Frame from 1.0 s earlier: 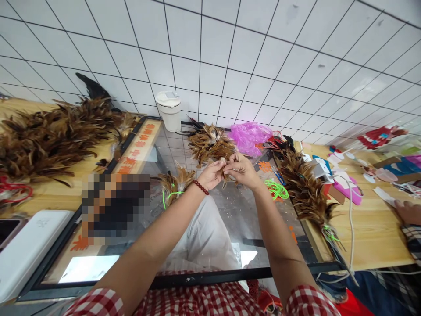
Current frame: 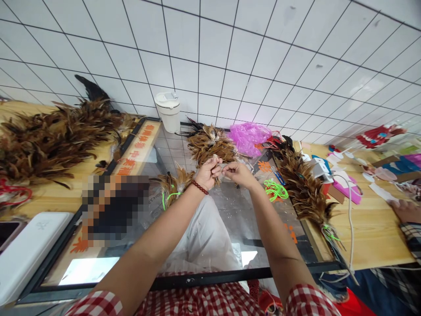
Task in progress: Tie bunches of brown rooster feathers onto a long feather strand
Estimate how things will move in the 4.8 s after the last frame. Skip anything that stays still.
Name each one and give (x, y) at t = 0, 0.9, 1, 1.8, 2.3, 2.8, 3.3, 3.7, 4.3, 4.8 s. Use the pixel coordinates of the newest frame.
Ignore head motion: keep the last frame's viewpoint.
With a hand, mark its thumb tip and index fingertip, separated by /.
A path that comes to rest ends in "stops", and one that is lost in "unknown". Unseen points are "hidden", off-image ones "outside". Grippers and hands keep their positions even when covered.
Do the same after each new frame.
left hand: (220, 158)/(218, 161) (221, 157)/(220, 161) (222, 158)/(221, 163) (228, 162)/(227, 167) (230, 165)/(227, 171) (226, 161)/(227, 168) (226, 161)/(226, 167) (222, 158)/(223, 160) stops
right hand: (223, 172)/(223, 173) (223, 165)/(223, 163) (222, 166)/(221, 163) (227, 160)/(228, 164) (228, 163)/(227, 165) (239, 160)/(238, 159) (243, 155)/(241, 154) (220, 173)/(214, 173) (225, 164)/(221, 162) (221, 163)/(220, 169)

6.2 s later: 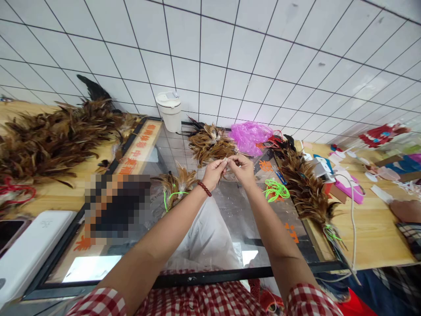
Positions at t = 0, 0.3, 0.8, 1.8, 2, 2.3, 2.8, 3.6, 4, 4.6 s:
small bunch of brown rooster feathers: (224, 169) (224, 172) (222, 168) (226, 168) (227, 167) (220, 166) (213, 163) (220, 168) (223, 171) (224, 169)
left hand: (228, 160)/(226, 169) (229, 162)/(229, 168) (226, 159)/(225, 166) (231, 162)/(231, 166) (230, 162)/(230, 168) (222, 157)/(224, 164) (213, 152)/(215, 161) (223, 156)/(223, 162) (225, 159)/(224, 167) (229, 161)/(227, 168)
right hand: (229, 160)/(227, 161) (230, 161)/(225, 159) (237, 164)/(235, 162) (234, 165)/(227, 161) (236, 161)/(231, 156) (230, 172)/(226, 166) (226, 172)/(221, 162) (226, 167)/(229, 170) (229, 160)/(228, 161) (232, 159)/(231, 161)

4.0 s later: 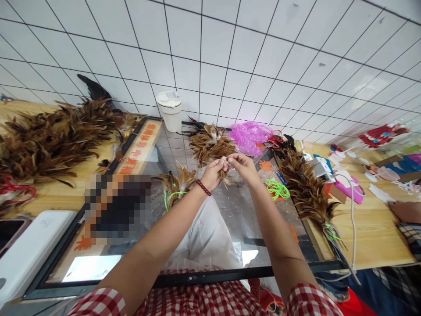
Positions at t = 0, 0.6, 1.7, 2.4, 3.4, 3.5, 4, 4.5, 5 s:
left hand: (225, 158)/(224, 167) (229, 160)/(227, 168) (224, 157)/(225, 161) (225, 158)/(224, 166) (230, 161)/(229, 169) (229, 161)/(228, 169) (234, 166)/(232, 171) (226, 160)/(226, 166) (226, 160)/(227, 165)
right hand: (229, 159)/(228, 161) (232, 159)/(231, 161) (221, 163)/(226, 168) (223, 163)/(225, 164) (232, 161)/(230, 162) (234, 159)/(231, 156) (230, 160)/(231, 164) (242, 169)/(243, 172) (226, 164)/(226, 169)

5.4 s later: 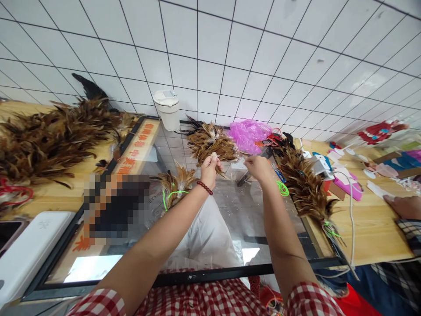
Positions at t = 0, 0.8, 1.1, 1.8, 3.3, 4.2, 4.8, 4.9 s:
small bunch of brown rooster feathers: (216, 166) (222, 169) (226, 167) (226, 169) (224, 173) (228, 177) stops
left hand: (218, 154)/(218, 162) (227, 159)/(225, 165) (230, 163)/(229, 169) (231, 163)/(229, 170) (231, 164)/(229, 168) (237, 168)/(234, 174) (238, 172)/(233, 178) (239, 172)/(233, 177)
right hand: (245, 163)/(244, 165) (236, 169)/(232, 172) (232, 165)/(227, 164) (252, 156)/(251, 157) (226, 179)/(223, 180) (238, 168)/(236, 172) (240, 167)/(233, 163) (241, 167)/(234, 161)

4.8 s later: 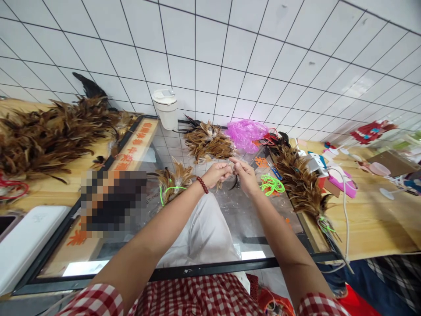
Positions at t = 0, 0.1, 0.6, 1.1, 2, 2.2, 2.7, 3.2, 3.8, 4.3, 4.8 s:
left hand: (234, 168)/(229, 174) (235, 167)/(230, 173) (236, 168)/(230, 174) (239, 169)/(236, 173) (233, 164)/(232, 164) (233, 164)/(232, 165) (239, 170)/(236, 174) (231, 162)/(229, 167) (229, 163)/(229, 168) (230, 164)/(229, 170) (229, 160)/(227, 167)
right hand: (237, 164)/(229, 160) (238, 163)/(231, 158) (234, 167)/(230, 160) (235, 164)/(233, 168) (229, 168)/(234, 174) (229, 168)/(233, 174) (235, 166)/(234, 170) (263, 173)/(258, 171) (230, 168)/(226, 168) (231, 164)/(229, 161) (230, 161)/(229, 163)

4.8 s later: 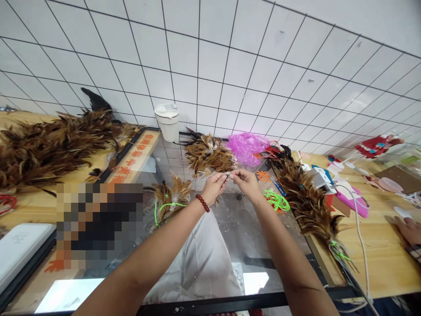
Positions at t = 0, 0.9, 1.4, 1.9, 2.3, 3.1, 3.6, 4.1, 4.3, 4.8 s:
right hand: (230, 175)/(230, 176) (230, 173)/(225, 171) (230, 174)/(228, 179) (236, 171)/(231, 169) (229, 176)/(225, 175) (230, 178)/(223, 169) (254, 176)/(253, 177) (234, 176)/(234, 179) (228, 178)/(227, 180) (228, 174)/(226, 172)

